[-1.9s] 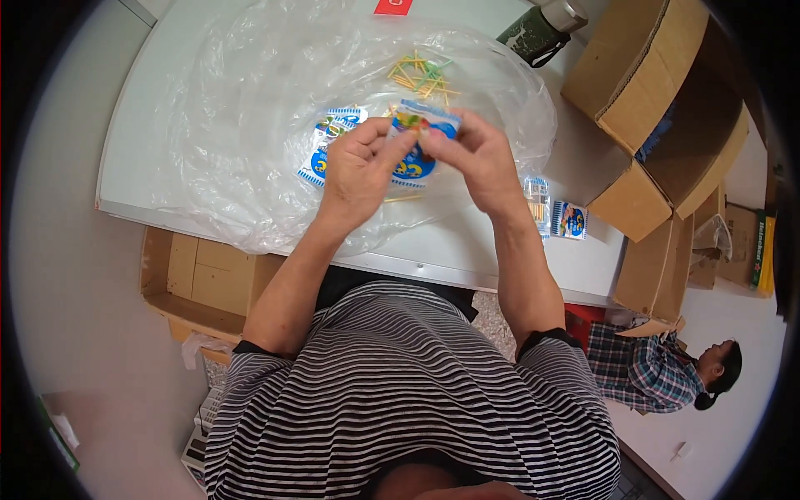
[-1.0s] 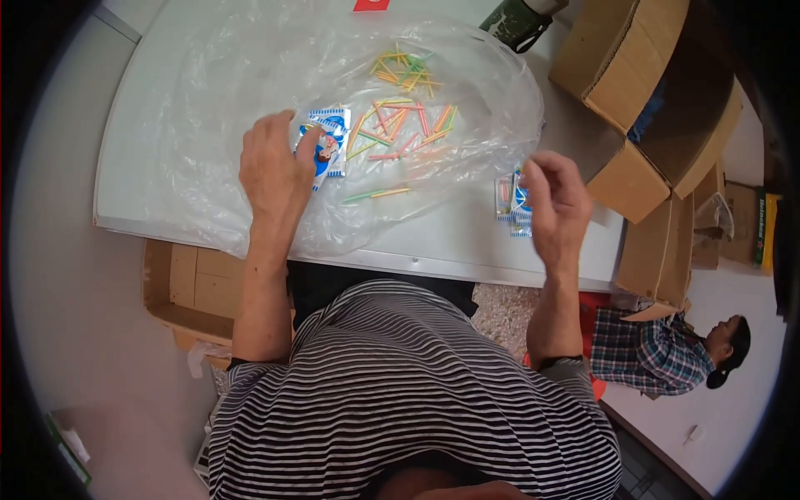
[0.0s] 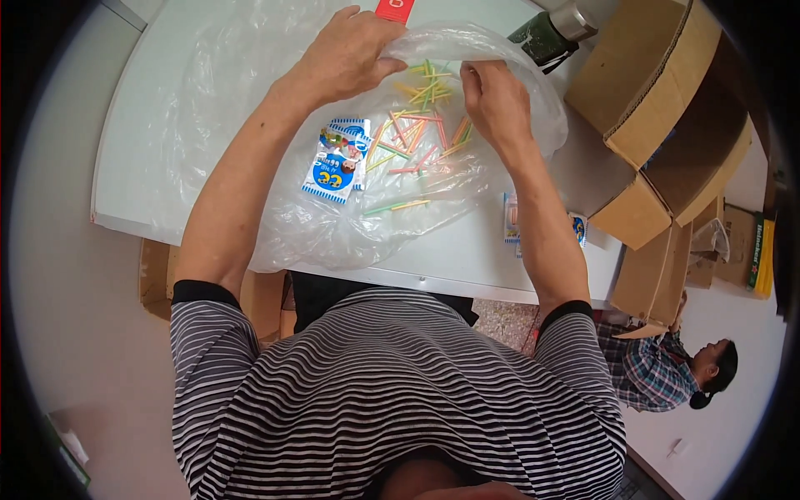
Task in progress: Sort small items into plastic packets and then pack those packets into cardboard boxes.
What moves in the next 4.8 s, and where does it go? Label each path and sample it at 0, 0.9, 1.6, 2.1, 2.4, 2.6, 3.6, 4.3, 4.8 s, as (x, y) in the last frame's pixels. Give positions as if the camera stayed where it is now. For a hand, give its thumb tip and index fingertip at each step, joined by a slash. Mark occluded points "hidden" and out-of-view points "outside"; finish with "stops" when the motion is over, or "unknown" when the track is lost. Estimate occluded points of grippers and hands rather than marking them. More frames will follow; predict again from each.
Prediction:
bunch of colorful candy sticks: (426, 87) (428, 105) (439, 112) (410, 119) (412, 120) (416, 116) (453, 82) (447, 124) (453, 103)
left hand: (393, 61)/(397, 43) (387, 66)/(419, 41) (358, 39)/(380, 23) (363, 34)/(384, 24) (365, 34)/(383, 25) (376, 34)/(394, 24) (359, 44)/(374, 19) (437, 77)/(441, 70) (427, 72)/(412, 53)
right hand: (464, 74)/(467, 68) (439, 95)/(441, 82) (469, 104)/(460, 90) (433, 121)/(409, 101) (435, 130)/(410, 100) (432, 125)/(413, 104) (444, 94)/(453, 95) (425, 103)/(424, 117) (442, 75)/(430, 91)

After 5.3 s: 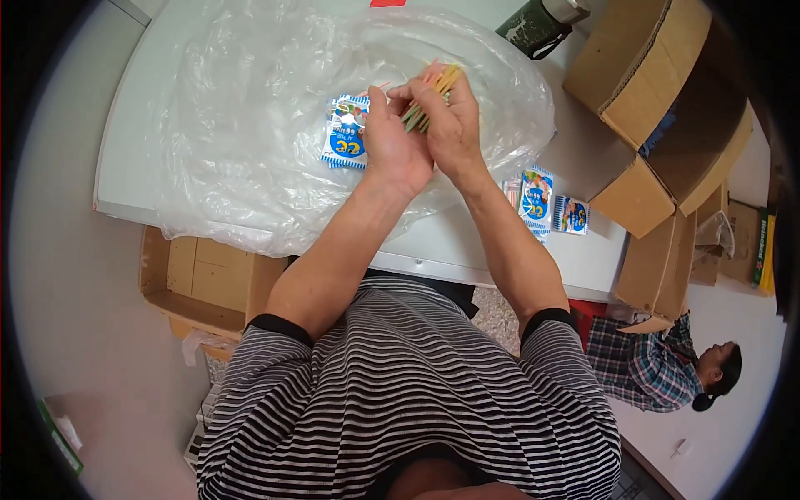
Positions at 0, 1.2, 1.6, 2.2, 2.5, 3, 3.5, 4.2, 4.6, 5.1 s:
blue and white candy packet: (346, 137) (346, 137) (353, 136) (351, 127) (364, 115) (371, 114) (346, 106) (404, 133) (421, 144) (422, 141)
bunch of colorful candy sticks: (430, 97) (431, 118) (485, 90) (468, 100) (468, 101) (472, 102) (469, 102) (485, 91) (490, 95) (463, 100)
left hand: (370, 87)/(423, 78) (354, 90)/(431, 84) (362, 129)/(330, 118) (352, 130)/(332, 132) (347, 116)/(342, 113) (353, 108)/(347, 112) (341, 106)/(333, 102) (392, 139)/(390, 135) (402, 151)/(400, 141) (409, 146)/(409, 135)
right hand: (419, 84)/(418, 82) (405, 107)/(394, 115) (470, 74)/(455, 77) (459, 84)/(443, 89) (465, 79)/(446, 88) (472, 77)/(449, 88) (468, 78)/(448, 88) (511, 61)/(475, 71) (522, 63)/(484, 72) (486, 71)/(446, 86)

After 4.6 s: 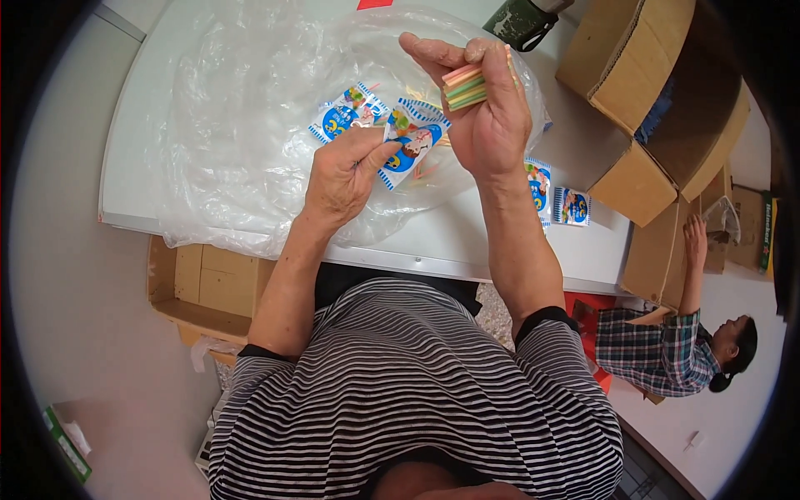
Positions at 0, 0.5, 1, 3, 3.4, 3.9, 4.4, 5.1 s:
blue and white candy packet: (410, 140) (412, 136) (415, 140) (505, 202) stops
blue and white candy packet: (348, 116) (348, 116) (348, 116) (423, 174) (415, 181) (411, 189) stops
bunch of colorful candy sticks: (472, 85) (448, 93) (426, 106) hidden hidden hidden hidden hidden
bunch of colorful candy sticks: hidden hidden hidden (451, 122) (451, 129) (466, 121) (484, 82) (458, 89)
left hand: (394, 149)/(393, 140) (400, 144)/(401, 133) (396, 143)/(395, 123) (412, 162)/(412, 150) (404, 184)/(407, 170) stops
right hand: (503, 51)/(465, 63) (468, 62)/(430, 81) (459, 74)/(402, 65) (465, 115)/(457, 91) (470, 130)/(457, 110) (475, 128)/(479, 123) (472, 91)/(481, 107) (457, 102)/(468, 98)

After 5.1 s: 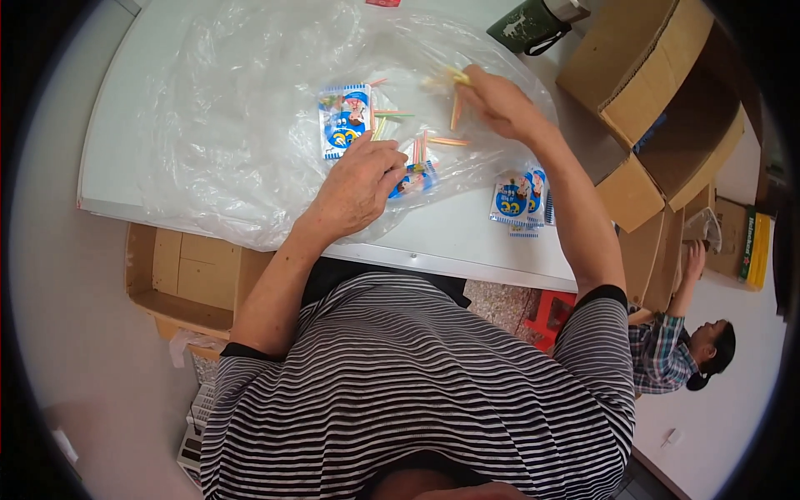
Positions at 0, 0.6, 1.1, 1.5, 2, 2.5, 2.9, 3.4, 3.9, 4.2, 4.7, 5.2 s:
blue and white candy packet: (410, 181) (410, 181) (410, 181) (410, 172) (356, 128) (355, 128) (346, 139) (389, 168) (399, 180) (400, 174) (400, 169) (529, 198)
bunch of colorful candy sticks: (459, 81) (451, 100) (447, 103) (501, 109) (475, 95) (454, 106) (458, 106) (467, 105) (448, 115) (441, 114) hidden hidden
left hand: (398, 173)/(400, 163) (398, 173)/(402, 164) (395, 173)/(398, 165) (394, 169)/(396, 164) (342, 123)/(345, 119) (343, 115)/(347, 111) (338, 123)/(342, 119) (373, 151)/(376, 147) (391, 166)/(396, 162) (390, 160)/(393, 152) (393, 158)/(393, 138) (348, 125)/(312, 125)
right hand: (458, 94)/(469, 91) (447, 112)/(464, 120) (451, 118)/(465, 115) (494, 98)/(487, 108) (463, 82)/(449, 93) (436, 107)/(433, 106) (443, 102)/(438, 103) (493, 77)/(466, 78) (484, 87)/(449, 87) (456, 98)/(425, 105) (429, 129)/(397, 110) (532, 180)/(539, 167)

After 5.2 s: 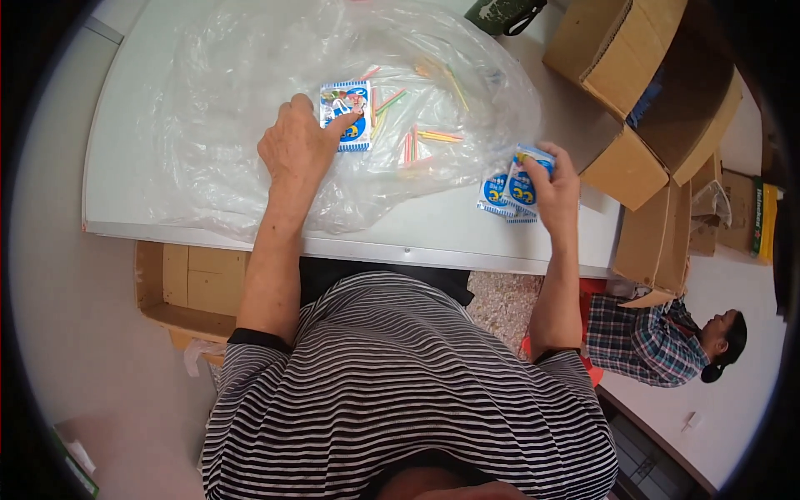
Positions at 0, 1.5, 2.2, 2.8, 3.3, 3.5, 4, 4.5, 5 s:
blue and white candy packet: (346, 116) (346, 116) (346, 116) (346, 116) (346, 110) (348, 112) (297, 90) (294, 114) (298, 120)
bunch of colorful candy sticks: (435, 136) (494, 118) (456, 144) (452, 125) (453, 115) (447, 117) (433, 83) (390, 103) (459, 91)
left hand: (344, 117)/(308, 120) (426, 163)/(411, 162) (412, 132)/(412, 139) (439, 139)/(426, 146) (365, 135)/(337, 116) (356, 137)/(332, 118) (287, 122)/(282, 107) (321, 136)/(311, 130) (372, 99)/(352, 98)
right hand: (530, 161)/(537, 148) (492, 105)/(480, 112) (461, 123)/(444, 132) (443, 120)/(425, 130) (458, 95)/(442, 106) (442, 96)/(429, 107) (418, 88)/(414, 92) (404, 109)/(397, 99) (453, 83)/(448, 100)

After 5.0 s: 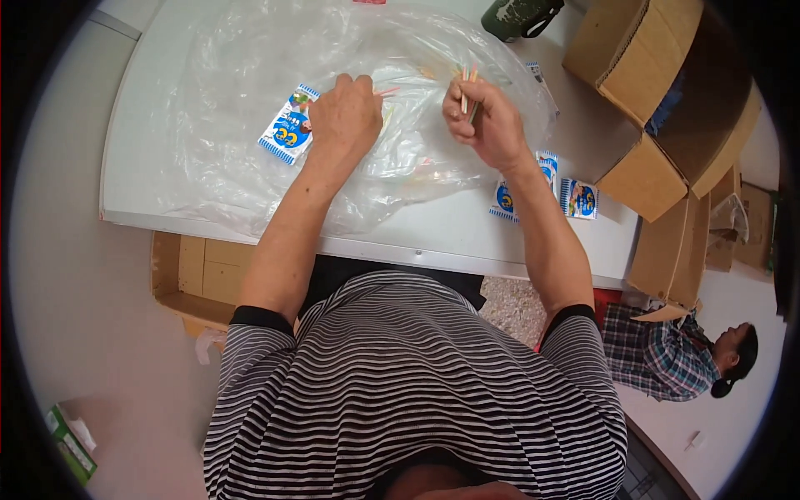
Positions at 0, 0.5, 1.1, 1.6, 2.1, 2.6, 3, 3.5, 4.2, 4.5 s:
bunch of colorful candy sticks: (468, 91) (452, 115) (390, 99) (419, 83) (451, 100) (461, 105) (441, 90) (448, 96) (450, 118) (454, 120)
yellow-green candy stick: hidden hidden (371, 125) (371, 125) (371, 125) (374, 112) (359, 85) (413, 110) (412, 95) (438, 131)
left hand: (381, 99)/(361, 98) (366, 97)/(355, 95) (370, 89)/(372, 81) (365, 80)/(366, 81) (400, 123)/(391, 113) (371, 126)/(360, 130) (355, 109)/(348, 107) (393, 124)/(392, 119) (405, 112)/(405, 111) (437, 135)/(425, 127)
right hand: (461, 83)/(456, 101) (451, 95)/(438, 108) (385, 75)/(373, 93) (414, 79)/(389, 89) (461, 77)/(451, 95) (466, 78)/(455, 96) (448, 60)/(436, 79) (454, 68)/(442, 87) (467, 83)/(439, 95) (451, 102)/(429, 109)

